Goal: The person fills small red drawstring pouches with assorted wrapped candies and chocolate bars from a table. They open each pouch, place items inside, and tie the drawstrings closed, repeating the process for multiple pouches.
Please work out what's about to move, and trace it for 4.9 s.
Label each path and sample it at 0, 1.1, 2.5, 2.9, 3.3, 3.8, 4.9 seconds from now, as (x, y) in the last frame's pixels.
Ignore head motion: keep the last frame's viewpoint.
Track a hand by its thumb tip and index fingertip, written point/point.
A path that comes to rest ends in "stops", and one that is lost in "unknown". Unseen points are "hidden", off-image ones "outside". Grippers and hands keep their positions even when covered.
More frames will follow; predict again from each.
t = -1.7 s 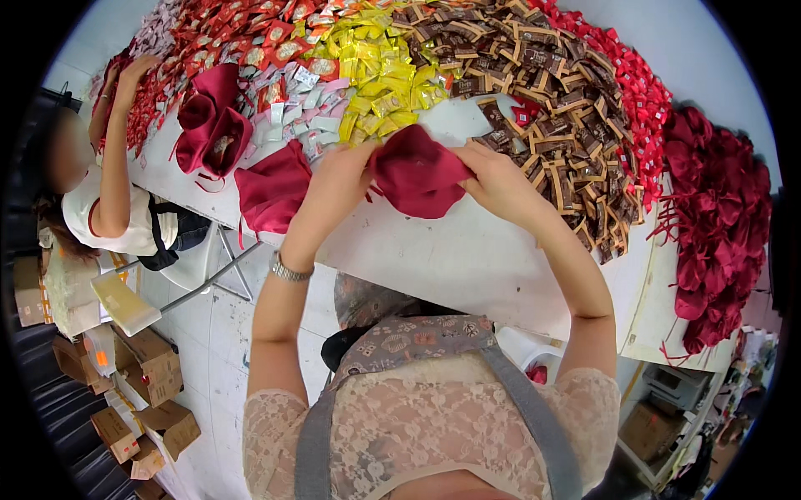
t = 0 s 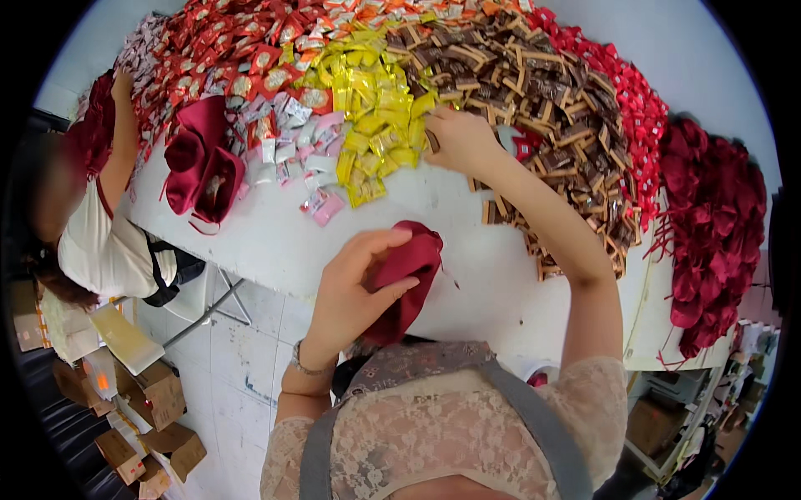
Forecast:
red drawstring pouch: (403, 278) (438, 234) (420, 220) (452, 243) (450, 272) hidden hidden
red drawstring pouch: (219, 185) (219, 185) (219, 185) (219, 185) (219, 185) (261, 182) (426, 215)
handful of wrapped candies: (432, 135) (616, 44) hidden hidden hidden hidden hidden
left hand: (410, 282)/(405, 244) (402, 210)/(405, 184) (362, 210)/(379, 182) (385, 220)/(369, 238) (376, 265)/(361, 258) (205, 196)/(208, 193) (445, 303)/(409, 261)
right hand: (437, 137)/(436, 122) (597, 41)/(604, 52) (459, 219)/(463, 207) (513, 214)/(515, 251) (466, 288)/(470, 241) (509, 51)/(516, 36) (417, 7)/(428, 4)

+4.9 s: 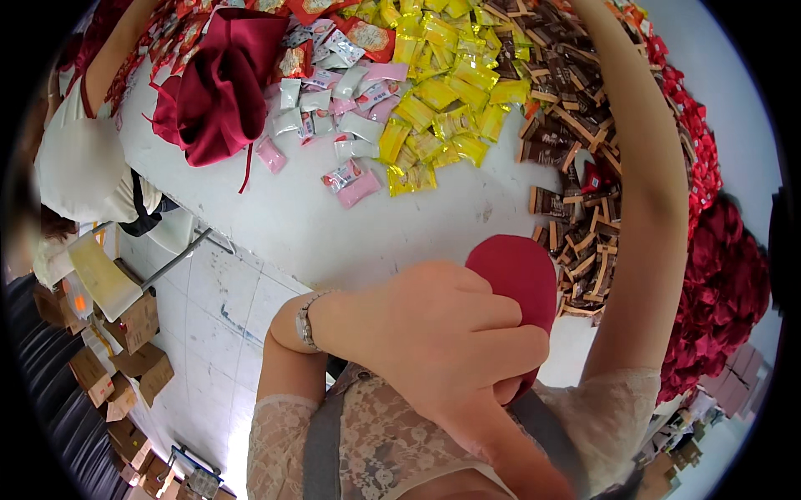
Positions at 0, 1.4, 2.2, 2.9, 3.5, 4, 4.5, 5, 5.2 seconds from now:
red drawstring pouch: (513, 285) (507, 308) (500, 271) (456, 230) (478, 296) hidden hidden hidden hidden
red drawstring pouch: (200, 110) (200, 110) (200, 110) (200, 110) (184, 117) (393, 227) (434, 259) (422, 265) (422, 269)
handful of wrapped candies: hidden hidden hidden hidden hidden hidden (529, 52) outside (699, 86)
left hand: (508, 406)/(492, 365) (529, 263)/(525, 250) (449, 252)/(507, 211) (409, 227)/(359, 231) (265, 98)/(230, 95) (301, 221)/(297, 214) (397, 228)/(393, 221) (389, 234)/(387, 228) (384, 229)/(383, 233)
right hand: outside (528, 280)/(525, 262) (500, 330)/(505, 268) (561, 232)/(543, 215) (507, 311)/(525, 287) (516, 184)/(509, 159) (514, 52)/(514, 50) outside (679, 68)/(681, 77)

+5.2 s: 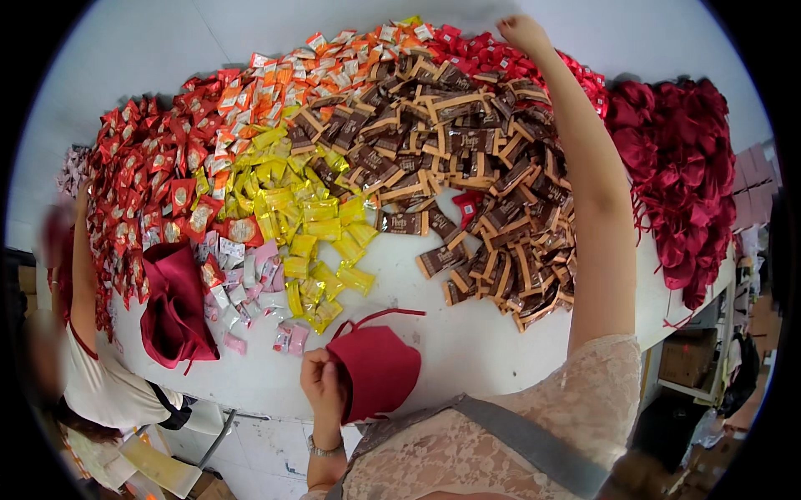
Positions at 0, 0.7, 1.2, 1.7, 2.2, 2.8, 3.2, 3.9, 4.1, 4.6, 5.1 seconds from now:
red drawstring pouch: (374, 371) (394, 380) (415, 394) (411, 360) (418, 370) (628, 211) hidden hidden hidden hidden hidden
red drawstring pouch: (175, 332) (175, 332) (175, 332) (175, 332) (175, 332) (167, 330) (363, 370) (379, 363) (375, 366) (387, 342) (387, 329)
handful of wrapped candies: hidden hidden hidden hidden hidden hidden hidden hidden (357, 27) (513, 50) hidden
left hand: (329, 360)/(330, 363) (415, 356)/(403, 355) (384, 400)/(342, 360) (352, 372)/(354, 365) (289, 374)/(300, 402) (145, 341)/(142, 339) (336, 387)/(330, 365) (358, 367)/(351, 354) (346, 376)/(336, 364) (376, 362)/(359, 320) (435, 345)/(411, 307)
right hand: (478, 31)/(488, 34) (405, 356)/(412, 344) (468, 408)/(447, 353) (474, 339)/(462, 326) (532, 282)/(526, 268) (656, 237)/(649, 205) (398, 276)/(386, 262) (345, 71)/(352, 66) (356, 40)/(370, 40) (512, 56)/(516, 40) (393, 297)/(384, 294)

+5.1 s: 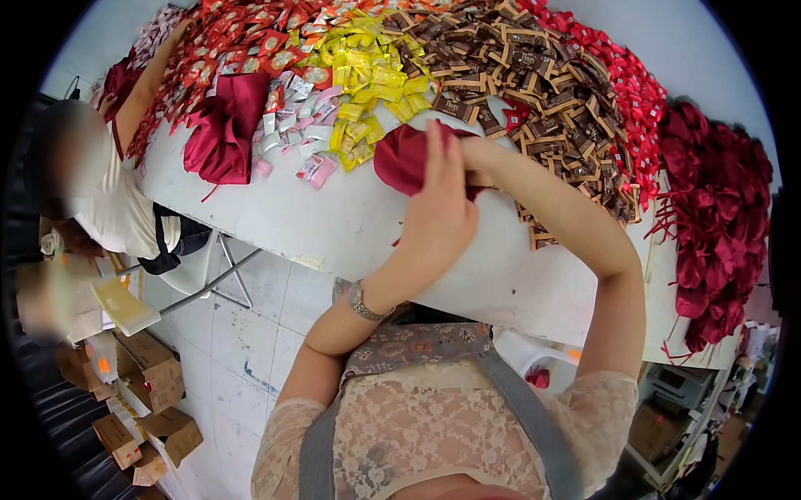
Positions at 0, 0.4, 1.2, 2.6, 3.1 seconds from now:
red drawstring pouch: (413, 160) (453, 205) (448, 198) hidden hidden
red drawstring pouch: (210, 144) (210, 144) (210, 144) (223, 157) (406, 220)
left hand: (451, 195)/(442, 133) (424, 256)/(420, 174) (407, 201)/(415, 154) (191, 164)/(186, 141) (361, 205)/(374, 181)
right hand: (426, 149)/(418, 154) (469, 232)/(497, 160) (480, 199)/(481, 187) (552, 125)/(560, 102) (411, 93)/(420, 85)

